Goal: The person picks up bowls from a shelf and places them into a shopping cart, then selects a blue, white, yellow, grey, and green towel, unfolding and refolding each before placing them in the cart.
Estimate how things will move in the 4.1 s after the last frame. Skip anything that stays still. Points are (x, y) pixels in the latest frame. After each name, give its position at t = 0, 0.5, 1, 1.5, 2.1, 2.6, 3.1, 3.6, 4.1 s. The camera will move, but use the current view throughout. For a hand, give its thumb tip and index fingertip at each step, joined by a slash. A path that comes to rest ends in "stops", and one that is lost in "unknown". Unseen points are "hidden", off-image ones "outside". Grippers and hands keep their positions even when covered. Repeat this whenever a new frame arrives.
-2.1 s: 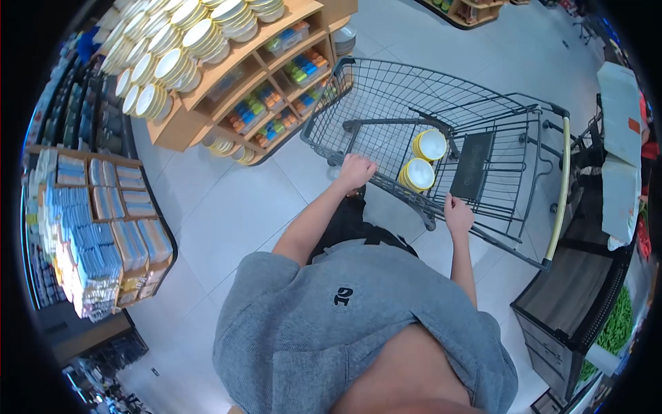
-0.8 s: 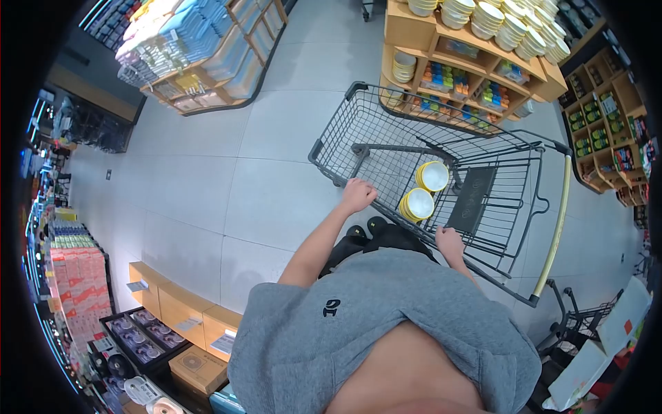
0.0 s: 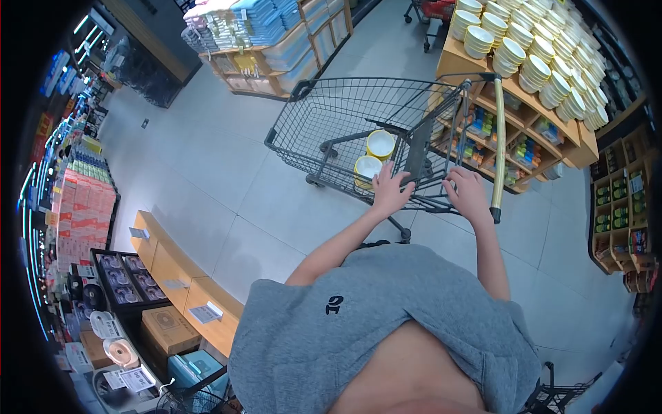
wire shopping cart with gold handle: (388, 145) (368, 128) (372, 130) (375, 130) (366, 130) (347, 127) (333, 128) (315, 127) (294, 113)
left hand: (409, 186)/(403, 174) (412, 170)/(409, 156) (386, 173)/(387, 172) (431, 158)/(418, 156) (416, 153)/(404, 151) (392, 150)/(379, 146) (368, 147)/(361, 144) (346, 144)/(341, 138) (319, 126)/(313, 120)
right hand: (447, 184)/(451, 183) (425, 155)/(435, 151) (548, 243)/(527, 237) (604, 237)/(600, 239) (505, 237)/(497, 234) (401, 259)/(391, 254) (394, 252)/(383, 247) (372, 246)/(363, 238) (333, 213)/(324, 202)

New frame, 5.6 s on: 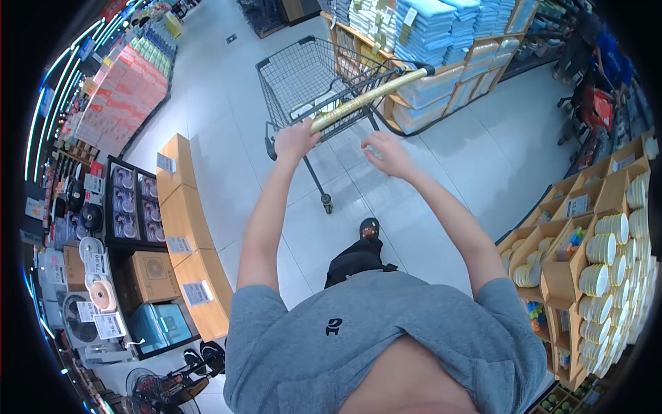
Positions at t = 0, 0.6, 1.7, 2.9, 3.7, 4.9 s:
wire shopping cart with gold handle: (329, 95) (323, 71) (296, 46) (286, 38) (292, 41) (289, 47)
left hand: (317, 134)/(306, 128) (302, 88)/(290, 84) (268, 46)/(259, 44) (258, 35)/(249, 34) (264, 40)/(257, 41) outside
right hand: (370, 153)/(367, 147) (356, 66)/(365, 56) (311, 26)/(318, 24) (297, 18)/(302, 16) (305, 20)/(310, 19) outside/(410, 2)

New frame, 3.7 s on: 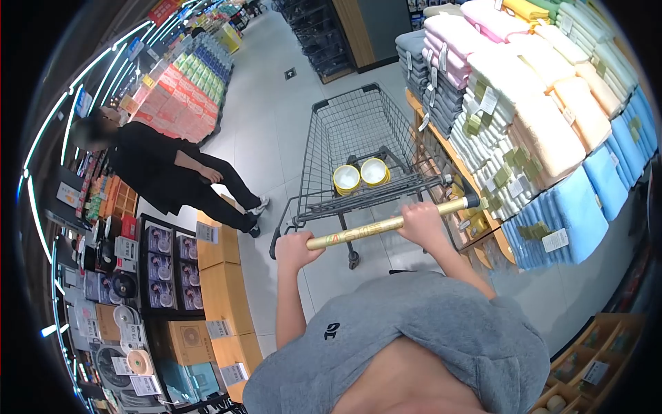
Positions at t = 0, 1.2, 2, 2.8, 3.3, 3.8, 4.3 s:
wire shopping cart with gold handle: (364, 160) (363, 174) stops
light blue towel: hidden (590, 223) (590, 224) (591, 221) (607, 225) (511, 182) (399, 189)
left hand: (322, 247)/(311, 243) (510, 219)/(511, 217) (562, 207)/(558, 196) (569, 213)/(570, 203) (583, 278)/(590, 276) (510, 250)/(522, 244) (352, 194)/(353, 183)
right hand: (398, 220)/(407, 218) (579, 283)/(576, 283) (561, 280)/(559, 278) (566, 229)/(578, 228) (581, 276)/(604, 265) (512, 254)/(534, 221) (446, 200)/(443, 189)

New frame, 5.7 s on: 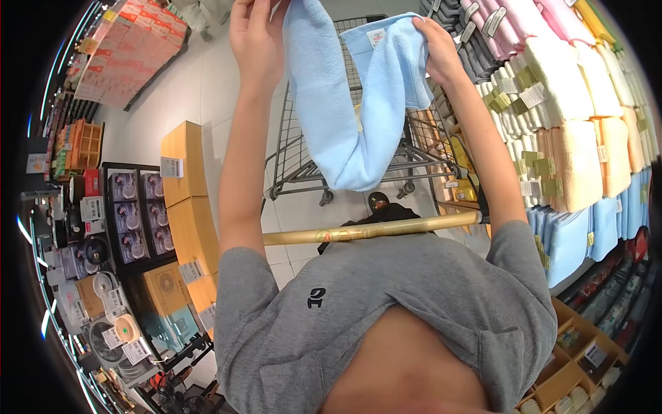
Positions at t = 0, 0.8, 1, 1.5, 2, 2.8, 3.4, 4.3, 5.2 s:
light blue towel: (354, 129) (355, 63) (347, 62) (373, 115) stops
light blue towel: (567, 243) (567, 243) (567, 243) (567, 243) (567, 243) (567, 243) (567, 243) (506, 194) (397, 136)
left hand: (258, 0)/outside (302, 21)/(304, 16) (339, 76)/(338, 69) (358, 152)/(357, 149) (352, 186)/(355, 190) (346, 245)/(346, 243) (395, 261)/(402, 254) (521, 268)/(524, 245) (339, 159)/(310, 137)
right hand: (417, 20)/(407, 20) (405, 27)/(405, 23) (382, 69)/(382, 64) (391, 143)/(392, 143) (424, 209)/(427, 189) (426, 254)/(427, 246) (530, 246)/(536, 246) (489, 296)/(514, 306) (454, 188)/(447, 169)

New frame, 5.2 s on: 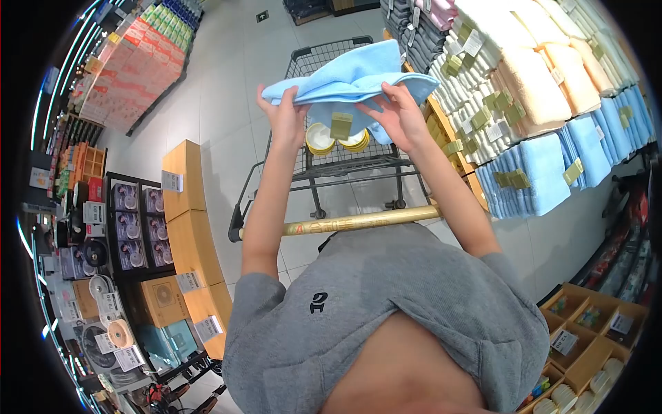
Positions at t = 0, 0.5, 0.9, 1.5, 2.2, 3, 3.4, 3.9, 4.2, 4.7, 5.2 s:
light blue towel: (352, 85) (372, 100) (376, 99) (386, 111) (373, 121) (357, 123) (389, 130) (409, 114) (415, 103) (422, 104) (420, 113)
left hand: (296, 85)/(278, 81) (344, 119)/(330, 108) (336, 122)/(333, 109) (356, 148)/(362, 140) (350, 114)/(361, 116) (276, 95)/(293, 88) (328, 111)/(320, 116) (362, 159)/(343, 142) (373, 157)/(353, 139) (364, 160)/(358, 139) (325, 153)/(324, 138)
right hand: (386, 84)/(381, 77) (414, 75)/(404, 69) (416, 73)/(406, 70) (420, 72)/(405, 71) (392, 87)/(392, 89) (423, 76)/(428, 73) (473, 68)/(478, 67) (471, 65)/(473, 61) (471, 63)/(462, 57) (486, 66)/(478, 57) (498, 71)/(490, 62)

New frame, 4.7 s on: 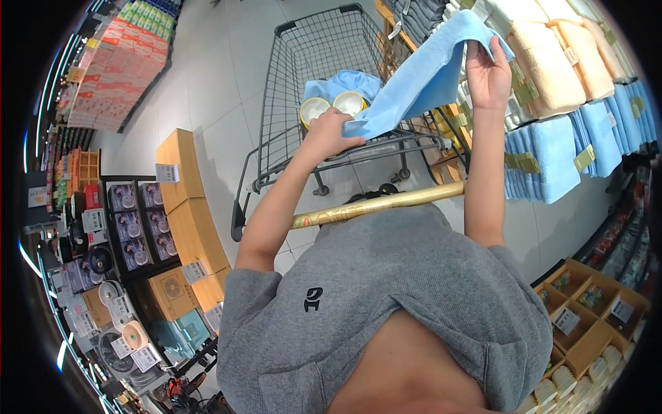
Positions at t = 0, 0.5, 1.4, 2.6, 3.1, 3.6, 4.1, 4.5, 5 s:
wire shopping cart with gold handle: (333, 103) (333, 103) (333, 103) (333, 103) (333, 103) (333, 103) (333, 103) (333, 103) (333, 80)
light blue towel: (424, 81) (422, 92) (380, 104) (362, 90) (362, 88) (334, 56) (367, 51) stops
left hand: (361, 146)/(354, 122) (318, 139)/(316, 122) (327, 91)/(333, 94) (328, 90)/(331, 90) (336, 92)/(356, 97) (305, 65)/(310, 64) (338, 126)/(339, 121) (351, 144)/(345, 132) (352, 102)/(349, 105)
right hand: (499, 43)/(490, 32) (513, 49)/(504, 38) (437, 48)/(438, 35) (393, 61)/(396, 57) (381, 65)/(383, 57) (363, 54)/(360, 38) (400, 128)/(393, 119) (437, 133)/(437, 125) (434, 93)/(436, 89)

